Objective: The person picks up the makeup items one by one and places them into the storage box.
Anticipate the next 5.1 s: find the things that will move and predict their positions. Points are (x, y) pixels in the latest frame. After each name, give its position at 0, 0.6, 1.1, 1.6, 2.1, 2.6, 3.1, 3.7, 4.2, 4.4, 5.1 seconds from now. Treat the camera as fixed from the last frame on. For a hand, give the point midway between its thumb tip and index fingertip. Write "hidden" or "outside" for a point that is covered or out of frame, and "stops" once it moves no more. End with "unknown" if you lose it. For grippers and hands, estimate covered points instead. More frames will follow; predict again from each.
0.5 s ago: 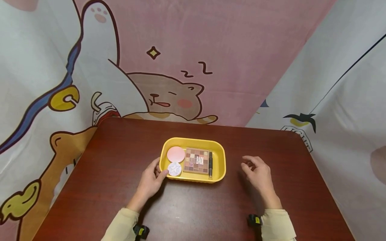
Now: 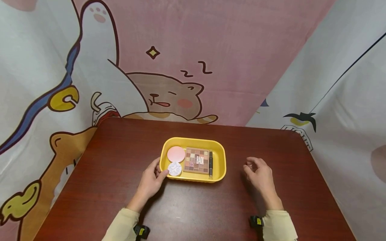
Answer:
rose-gold lipstick tube: (249, 164) (249, 164) (249, 164) (249, 166) (249, 166) (247, 165) (244, 163) (242, 161) (240, 160) (239, 158) (231, 157)
right hand: (251, 163) (256, 166) (257, 171) (255, 171) (255, 172) (253, 171) (250, 169) (248, 167) (245, 165) (244, 164) (236, 163)

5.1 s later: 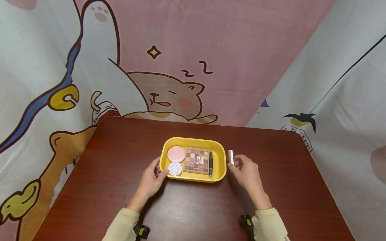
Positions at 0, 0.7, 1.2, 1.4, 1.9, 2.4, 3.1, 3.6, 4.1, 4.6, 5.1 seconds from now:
rose-gold lipstick tube: (231, 157) (221, 156) (217, 156) (216, 156) (215, 155) hidden hidden hidden hidden hidden (215, 160)
right hand: (236, 163) (226, 162) (223, 162) (221, 161) (220, 165) (219, 162) (218, 162) (215, 165) (216, 164) (217, 164) (221, 162)

